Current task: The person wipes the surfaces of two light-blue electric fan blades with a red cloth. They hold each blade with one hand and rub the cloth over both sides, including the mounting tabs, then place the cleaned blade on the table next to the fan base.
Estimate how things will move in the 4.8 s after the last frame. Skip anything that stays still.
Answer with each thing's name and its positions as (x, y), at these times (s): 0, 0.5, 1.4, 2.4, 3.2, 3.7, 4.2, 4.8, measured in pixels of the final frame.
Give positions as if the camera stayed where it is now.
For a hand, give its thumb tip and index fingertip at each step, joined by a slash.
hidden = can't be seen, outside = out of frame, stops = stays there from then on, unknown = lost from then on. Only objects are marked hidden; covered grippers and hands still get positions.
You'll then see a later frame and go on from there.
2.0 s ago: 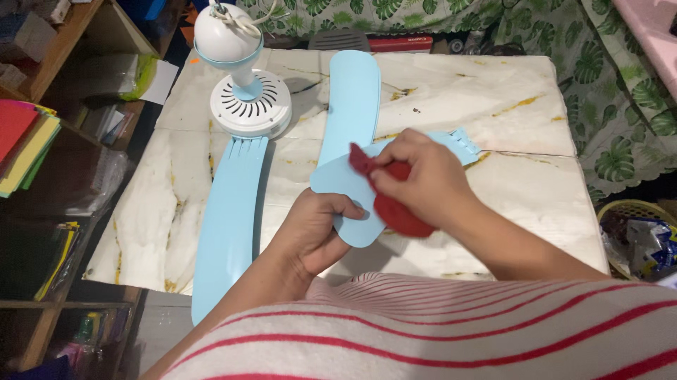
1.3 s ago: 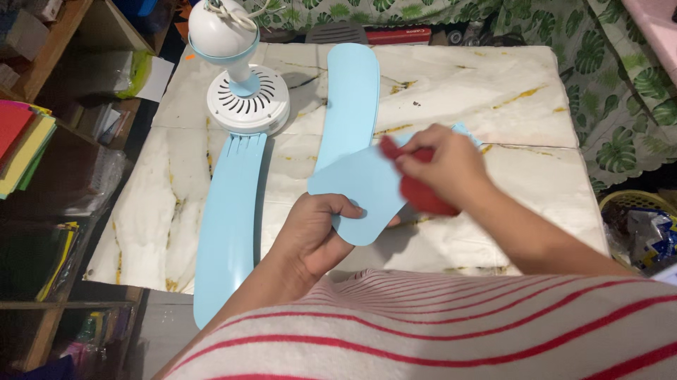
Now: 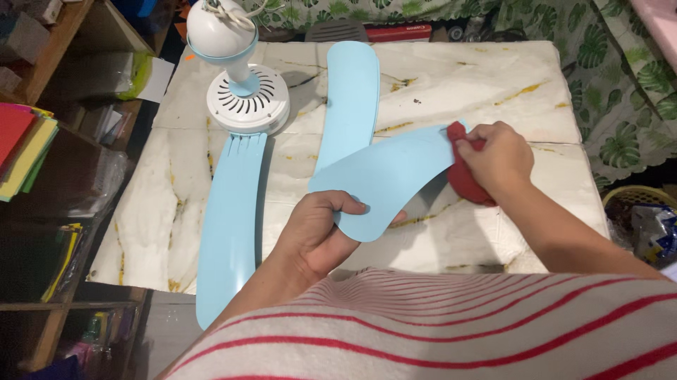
red cloth: (465, 177) (454, 186) (411, 205) (455, 156) (410, 172) (460, 141) (461, 156) (418, 195)
light-blue fan blade: (389, 172) (390, 171) (372, 178) (383, 171) (373, 179) (402, 165) (410, 169) (402, 177)
left hand: (357, 209)/(372, 177) (335, 173)/(372, 169) (365, 201)/(375, 176) (363, 202)/(372, 166) (360, 200)/(369, 158) (376, 224)/(395, 171) (376, 226)/(397, 182) (371, 230)/(402, 185)
right hand: (452, 143)/(465, 139) (440, 159)/(448, 155) (392, 177)/(398, 167) (432, 130)/(441, 128) (379, 140)/(394, 140) (441, 98)/(447, 87) (467, 100)/(460, 101) (416, 137)/(405, 142)

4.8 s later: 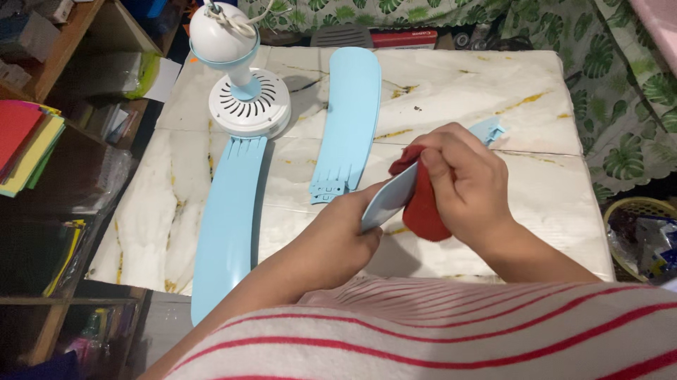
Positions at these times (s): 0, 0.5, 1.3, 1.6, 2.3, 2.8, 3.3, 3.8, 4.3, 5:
red cloth: (422, 203) (487, 168) (473, 197) (453, 208) (401, 223) (433, 188) (419, 188) (441, 164) (426, 187) (504, 168)
light-blue fan blade: (407, 185) (432, 182) (431, 157) (399, 149) (421, 147) (389, 191) (389, 192) (410, 186) (405, 192) (395, 132)
left hand: (374, 235)/(407, 192) (366, 247)/(407, 195) (362, 215)/(426, 183) (341, 174)/(361, 127) (369, 218)/(380, 158) (374, 227)/(382, 187) (382, 209)/(385, 189) (383, 221)/(393, 184) (380, 225)/(394, 181) (295, 150)/(299, 138)
right hand: (422, 145)/(411, 150) (502, 108)/(487, 120) (480, 128)/(441, 136) (444, 144)/(420, 158) (386, 183)/(383, 173) (409, 154)/(418, 145) (391, 138)/(387, 139) (426, 119)/(431, 128) (417, 139)/(415, 149) (556, 90)/(478, 108)

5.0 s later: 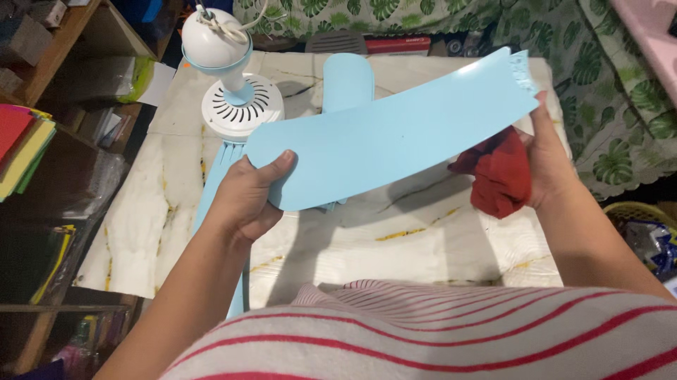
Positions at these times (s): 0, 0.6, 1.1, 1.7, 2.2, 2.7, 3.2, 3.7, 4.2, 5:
red cloth: (499, 172) (537, 149) (512, 168) (434, 181) (398, 172) (347, 199) (364, 201) (351, 186) (367, 193) (529, 193)
light-blue fan blade: (391, 135) (470, 41) (460, 89) (409, 98) (360, 118) (353, 116) (358, 126) (355, 113) (350, 121) (487, 106)
stack of light-blue fan blades: (348, 84) (343, 116) (345, 116) (346, 129) (346, 129) (334, 128) (345, 134) (347, 129) (348, 137) (481, 122)
left hand: (291, 152)/(295, 140) (339, 141)/(346, 132) (357, 154)/(363, 147) (135, 219)/(97, 204) (288, 169)/(281, 160) (295, 176)/(303, 175) (303, 187)/(294, 176) (316, 161)/(306, 162) (326, 156)/(331, 161) (227, 192)/(205, 199)
right hand: (550, 95)/(473, 112) (585, 77)/(526, 79) (556, 99)/(496, 105) (432, 145)/(443, 140) (342, 190)/(319, 158) (319, 198)/(310, 164) (339, 166)/(353, 170) (334, 145)/(338, 160) (344, 158)/(337, 163) (515, 156)/(540, 156)

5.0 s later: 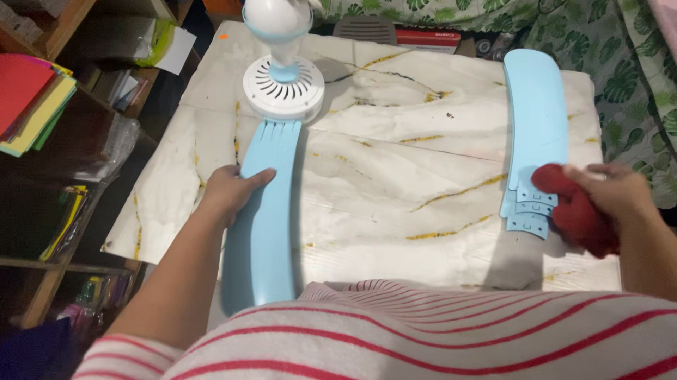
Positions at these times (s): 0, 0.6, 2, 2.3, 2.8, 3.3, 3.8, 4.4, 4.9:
red cloth: (577, 211) (516, 220) (368, 167) (365, 160) (424, 194) (341, 133) (405, 219) (343, 172) (333, 145)
white fan body with attached blue blade: (282, 97) (304, 93) (336, 109) (337, 109) (335, 106) (327, 97) stops
left hand: (273, 172)/(246, 176) (346, 146)/(337, 161) (340, 139)/(349, 139) (341, 138)/(349, 139) (339, 137)/(348, 136) (331, 129)/(340, 126) (329, 131)/(341, 132) (317, 122)/(339, 128) (310, 115)/(340, 121)
right hand: (570, 172)/(594, 175) (481, 159)/(477, 174) (353, 145)/(351, 141) (348, 131)/(350, 128) (398, 172)/(395, 172) (338, 143)/(337, 119) (406, 240)/(398, 219) (342, 197)/(337, 173) (328, 163)/(320, 136)

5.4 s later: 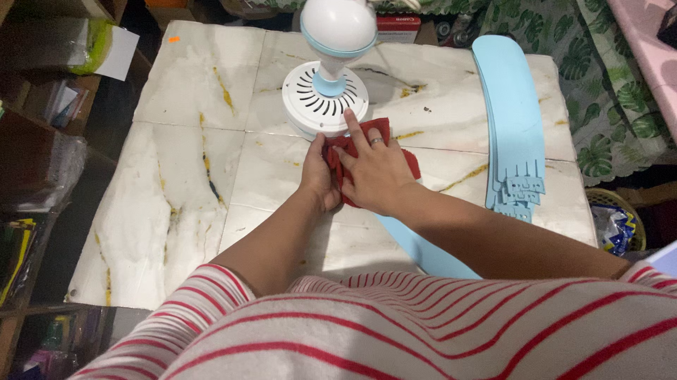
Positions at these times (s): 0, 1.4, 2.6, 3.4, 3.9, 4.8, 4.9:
red cloth: (365, 153) (369, 152) (382, 178) (387, 175) (435, 241) (455, 245) (452, 244)
left hand: (321, 134)/(354, 135) (352, 158)/(354, 149) (353, 156)/(355, 150) (355, 154)/(355, 149) (349, 152)/(354, 151) stops
right hand: (346, 182)/(335, 150) (368, 159)/(366, 127) (385, 196)/(387, 160) (380, 191)/(380, 158) (426, 278)/(413, 243) (452, 269)/(447, 241) (455, 267)/(448, 236)

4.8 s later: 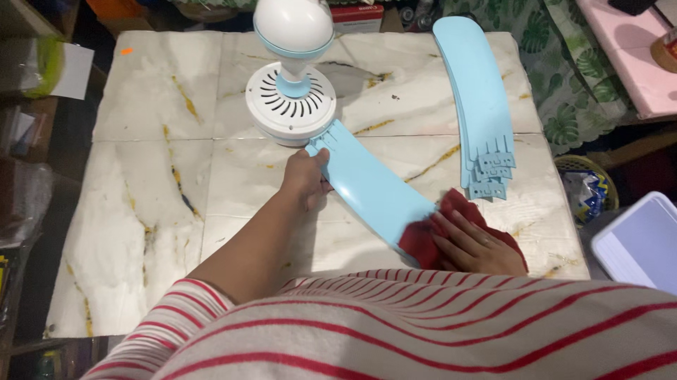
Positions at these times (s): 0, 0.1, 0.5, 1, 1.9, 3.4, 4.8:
red cloth: (439, 232) (436, 231) (360, 158) (365, 184) (365, 181) (458, 255) (386, 193)
right hand: (438, 256)/(432, 230) (441, 254)/(432, 224) (347, 172)/(341, 137) (360, 198)/(349, 165) (352, 207)/(365, 147) (470, 276)/(453, 212) (385, 236)/(376, 195)

